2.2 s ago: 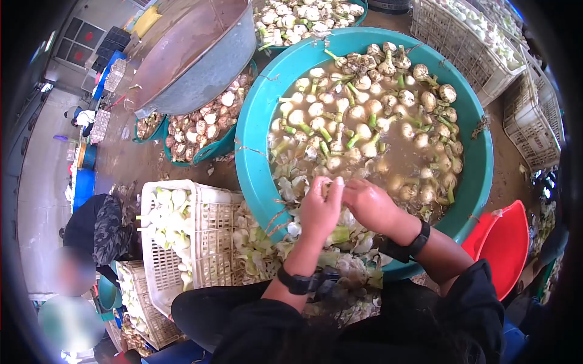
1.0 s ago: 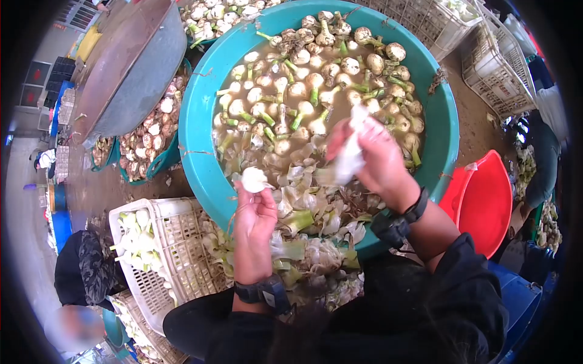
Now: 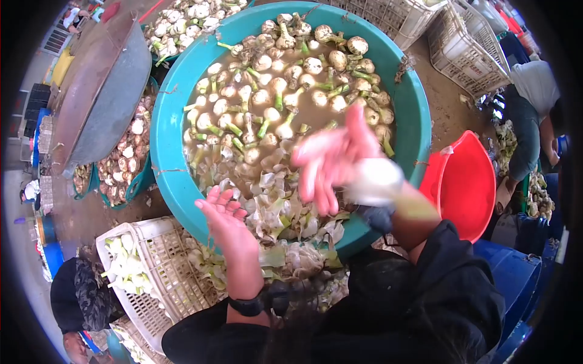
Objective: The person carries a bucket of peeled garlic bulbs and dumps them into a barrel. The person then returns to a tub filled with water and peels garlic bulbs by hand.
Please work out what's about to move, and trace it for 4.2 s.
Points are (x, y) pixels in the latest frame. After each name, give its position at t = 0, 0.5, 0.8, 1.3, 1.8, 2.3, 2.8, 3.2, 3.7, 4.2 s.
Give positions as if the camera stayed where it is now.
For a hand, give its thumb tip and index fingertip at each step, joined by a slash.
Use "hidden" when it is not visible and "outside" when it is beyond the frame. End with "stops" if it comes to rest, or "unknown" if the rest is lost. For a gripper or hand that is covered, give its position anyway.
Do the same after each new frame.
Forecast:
garlic bulb: (288, 166) (259, 181) (252, 194) (259, 188) (251, 181) (241, 203) (221, 207) (207, 226) hidden hidden
garlic bulb: hidden hidden hidden hidden hidden (290, 151) (290, 151) (290, 151) (270, 176) (250, 201)
left hand: (199, 198)/(220, 186) (242, 166)/(262, 171) (241, 177)/(249, 174) (259, 196)/(257, 182) (244, 190)/(240, 181) (229, 196)/(224, 193) (204, 207)/(214, 202) (202, 229)/(210, 222) (153, 273)/(171, 258) (238, 192)/(248, 204)
right hand: (330, 106)/(276, 145) (282, 185)/(288, 181) (267, 196)/(276, 195) (264, 176)/(264, 185) (269, 177)/(265, 185) (253, 195)/(243, 183) (242, 212)/(255, 203) (273, 205)/(284, 195) (277, 150)/(283, 144) (271, 211)/(276, 207)

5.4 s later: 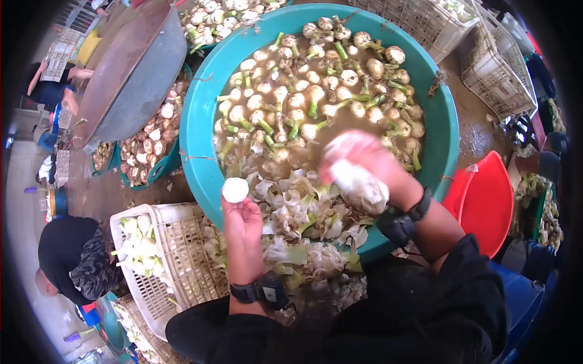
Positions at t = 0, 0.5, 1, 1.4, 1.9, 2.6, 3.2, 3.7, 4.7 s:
garlic bulb: (235, 189) (497, 208) hidden hidden hidden hidden hidden hidden hidden
garlic bulb: hidden hidden (283, 176) (286, 185) (287, 191) (279, 190) (270, 186) (258, 196) hidden
garlic bulb: (309, 131) (309, 131) (309, 131) (309, 131) (309, 131) (309, 131) (309, 131) (309, 131) (279, 188)
left hand: (224, 186)/(236, 183) (262, 178)/(266, 170) (291, 164)/(289, 163) (288, 179)/(286, 162) (296, 200)/(294, 171) (281, 192)/(273, 180) (256, 184)/(251, 185) (230, 194)/(232, 196) (270, 174)/(285, 171)
right hand: (341, 163)/(330, 152) (369, 136)/(356, 139) (309, 190)/(309, 180) (301, 180)/(301, 193) (302, 178)/(298, 183) (297, 184)/(285, 173) (288, 187)/(282, 174) (297, 191)/(288, 186) (293, 180)/(294, 193)

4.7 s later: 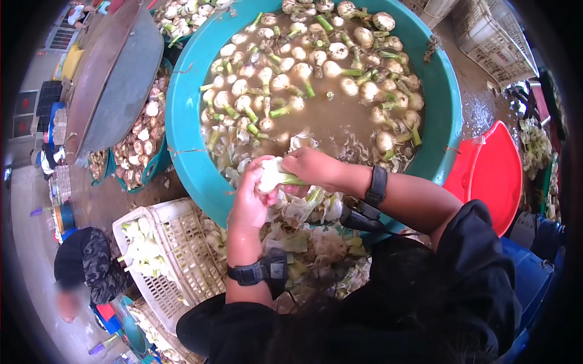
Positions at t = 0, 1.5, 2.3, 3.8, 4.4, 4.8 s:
garlic bulb: (271, 174) (235, 195) hidden hidden hidden hidden
garlic bulb: hidden (326, 107) (271, 173) hidden hidden hidden
left hand: (254, 161)/(272, 155) (215, 196)/(220, 190) (259, 154)/(272, 162) (163, 255)/(172, 245) (239, 166)/(243, 164) (247, 149)/(265, 153)
right hand: (281, 164)/(284, 178) (281, 178)/(297, 166) (291, 180)/(296, 179) (277, 129)/(283, 124) (297, 157)/(299, 153) (290, 164)/(292, 162)

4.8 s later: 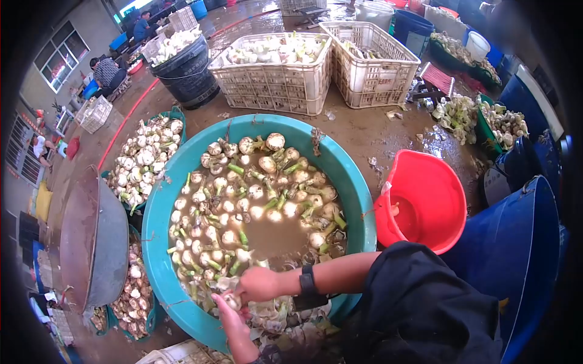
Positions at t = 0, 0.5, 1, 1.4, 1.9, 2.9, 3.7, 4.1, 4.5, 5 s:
garlic bulb: hidden hidden hidden (239, 232) (239, 232) (259, 239) (244, 308) (228, 301) outside hidden
left hand: (214, 293)/(229, 291) (224, 298)/(227, 293) (236, 302)/(229, 292) (216, 305)/(215, 299) (213, 308)/(217, 313) (225, 290)/(232, 288) (240, 303)/(234, 292) (219, 307)/(213, 302) outside (195, 317)/(206, 311)
right hand: (247, 293)/(249, 291) (246, 307)/(254, 304) (239, 295)/(239, 296) (235, 296)/(236, 302) (235, 312)/(220, 300) (268, 241)/(271, 233) (245, 299)/(251, 298) (235, 291)/(234, 296) (260, 286)/(260, 278) (249, 244)/(254, 254)

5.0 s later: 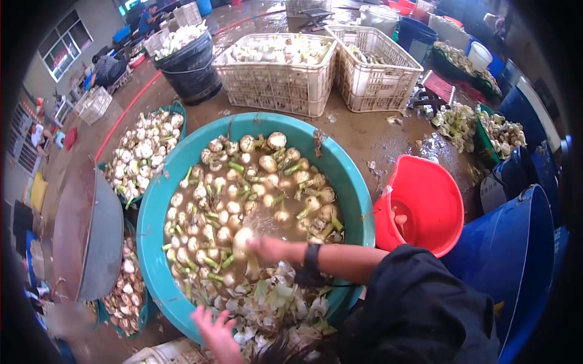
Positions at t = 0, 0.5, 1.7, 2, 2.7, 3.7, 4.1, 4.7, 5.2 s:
garlic bulb: (243, 240) (239, 302) (193, 315) (197, 312) (200, 311) hidden hidden hidden hidden
garlic bulb: hidden hidden (262, 242) (262, 242) (262, 242) (233, 301) (237, 309) (233, 313) (228, 317)
left hand: (192, 315)/(202, 309) (221, 295)/(231, 290) (216, 316)/(207, 317) (202, 317)/(204, 315) (213, 319)/(207, 321) (220, 291)/(231, 289) (229, 301)/(231, 290) (204, 314)/(222, 296) (238, 323)/(228, 305)
right hand: (248, 242)/(252, 252) (247, 300)/(258, 304) (222, 308)/(207, 302) (239, 305)/(231, 305) (244, 291)/(244, 289) (255, 301)/(258, 297) (243, 296)/(243, 297) (242, 276)/(228, 279) (240, 246)/(229, 256)

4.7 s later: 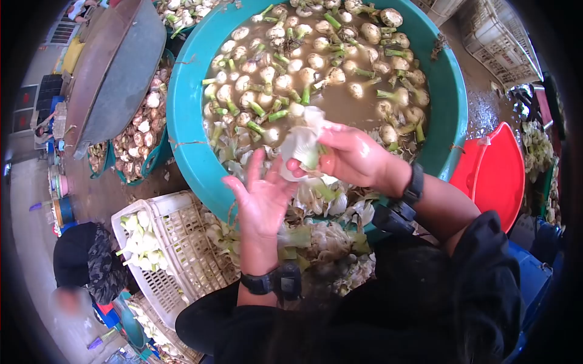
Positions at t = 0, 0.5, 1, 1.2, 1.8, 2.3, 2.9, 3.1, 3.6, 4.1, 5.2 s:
garlic bulb: (278, 182) (273, 186) (262, 191) (269, 192) (169, 301) hidden hidden hidden hidden hidden hidden
garlic bulb: hidden hidden (356, 97) (356, 97) (356, 100) (277, 178) (282, 168) (266, 173) (219, 200) hidden hidden
garlic bulb: hidden hidden hidden hidden hidden (365, 84) (365, 84) (365, 84) (365, 84) (314, 123) (292, 157)
left hand: (230, 170)/(263, 152) (277, 198)/(270, 167) (280, 191)/(256, 179) (282, 199)/(263, 174) (155, 297)/(159, 281) (271, 152)/(278, 152) (285, 179)/(284, 159) (254, 168)/(254, 155) (204, 203)/(211, 194) (226, 189)/(227, 183) (275, 165)/(267, 148)
right hand: (319, 132)/(293, 129) (340, 87)/(314, 95) (297, 191)/(286, 180) (310, 155)/(311, 149) (357, 100)/(360, 96) (294, 181)/(298, 177) (292, 154)/(293, 162) (297, 153)/(285, 157) (304, 170)/(302, 147) (324, 122)/(327, 126) (296, 151)/(288, 156)

